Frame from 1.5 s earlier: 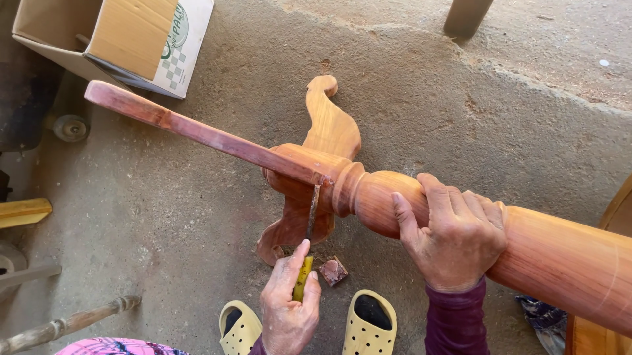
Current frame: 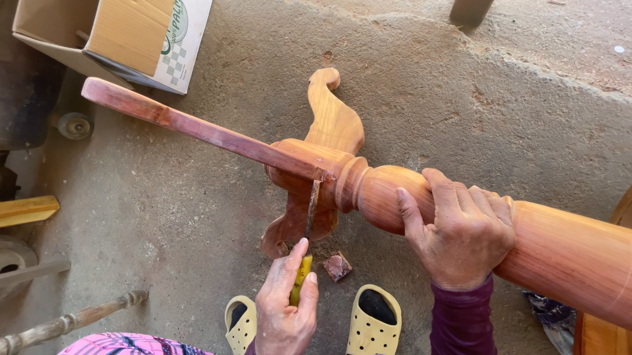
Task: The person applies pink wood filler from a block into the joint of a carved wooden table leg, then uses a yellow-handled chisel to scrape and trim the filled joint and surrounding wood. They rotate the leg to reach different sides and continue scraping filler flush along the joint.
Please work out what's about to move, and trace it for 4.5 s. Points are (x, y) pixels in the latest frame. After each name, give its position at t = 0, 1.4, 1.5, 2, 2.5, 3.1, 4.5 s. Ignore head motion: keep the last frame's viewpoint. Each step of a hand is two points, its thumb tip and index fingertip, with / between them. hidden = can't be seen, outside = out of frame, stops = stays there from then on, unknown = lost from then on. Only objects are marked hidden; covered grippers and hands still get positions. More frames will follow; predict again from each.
yellow-handled chisel: (306, 245) (373, 206) (374, 206) (371, 203) (372, 203) (368, 203) (376, 204)
left hand: (308, 277)/(303, 241) (323, 286)/(317, 256) (323, 286)/(317, 255) (327, 286)/(321, 257) (325, 285)/(322, 260) (325, 284)/(321, 258) (320, 284)/(316, 258)
right hand: (400, 190)/(430, 173) (369, 209)/(368, 192) (370, 207)/(369, 193) (366, 205)/(366, 193) (367, 205)/(369, 194) (365, 205)/(365, 194) (372, 210)/(376, 196)

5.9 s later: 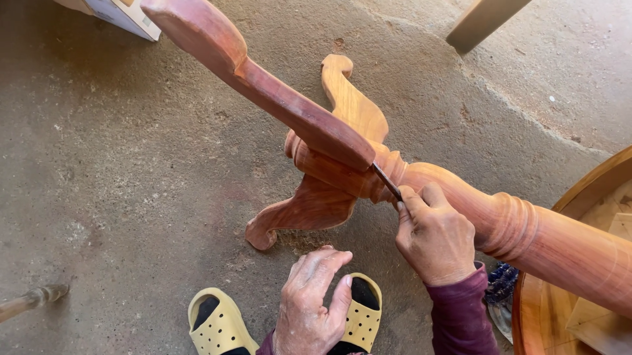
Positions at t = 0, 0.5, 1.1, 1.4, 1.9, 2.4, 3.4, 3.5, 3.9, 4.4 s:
yellow-handled chisel: (405, 202) (405, 209) (396, 230) (396, 269) (376, 278) (332, 263) (270, 211) (276, 221) (299, 224) (301, 219)
left hand: (347, 281)/(346, 255) (346, 278)/(345, 252) (342, 274)/(341, 248) (341, 274)/(340, 252) (368, 292)/(368, 276) (332, 262)/(351, 254) (270, 218)/(282, 199) (280, 225)/(287, 204) (299, 231)/(301, 206) (305, 224)/(306, 201)
right hand: (400, 206)/(401, 192) (401, 212)/(401, 196) (393, 234)/(391, 217) (394, 265)/(392, 251) (391, 268)/(382, 257) (362, 273)/(353, 248) (479, 242)/(517, 195) (483, 244)/(521, 197) (493, 246)/(534, 194) (497, 249)/(540, 196)

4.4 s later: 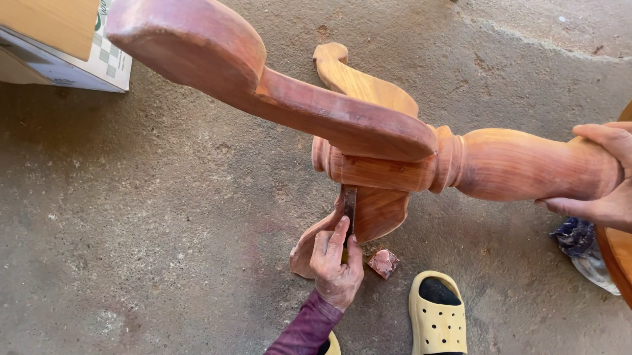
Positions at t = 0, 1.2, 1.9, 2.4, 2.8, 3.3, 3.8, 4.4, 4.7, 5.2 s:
yellow-handled chisel: (345, 237) (344, 241) (342, 238) (344, 240) (344, 253) (361, 232) (370, 234) (345, 233) (300, 231) (296, 212)
left hand: (349, 240)/(344, 217) (349, 238)/(347, 213) (343, 234)/(340, 211) (346, 234)/(343, 208) (350, 246)/(348, 219) (369, 230)/(366, 204) (374, 230)/(368, 205) (350, 236)/(346, 213) (318, 243)/(332, 208) (322, 236)/(338, 198)
right hand: (554, 203)/(588, 137) (547, 197)/(580, 138) (554, 197)/(588, 134) (572, 181)/(565, 150) (575, 189)/(608, 130) (565, 186)/(605, 127) (570, 187)/(607, 131) (545, 187)/(578, 132) (546, 192)/(581, 124) (550, 187)/(585, 126)

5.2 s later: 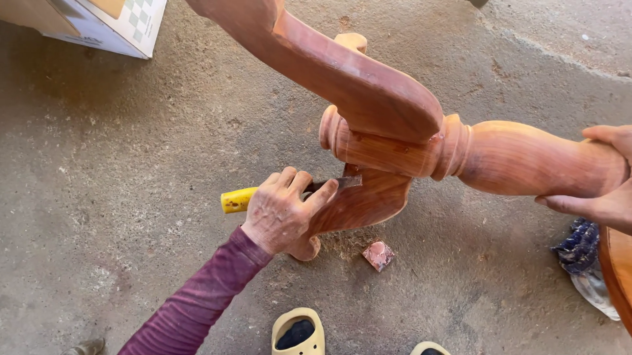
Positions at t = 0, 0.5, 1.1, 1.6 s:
yellow-handled chisel: (291, 191) (295, 176) (275, 204) (294, 211)
left hand: (314, 219)/(334, 183) (318, 187)/(334, 173) (300, 207)/(315, 185) (317, 223)/(333, 200)
right hand: (551, 202)/(593, 143) (561, 208)/(592, 146) (554, 201)/(594, 142) (547, 198)/(582, 135)

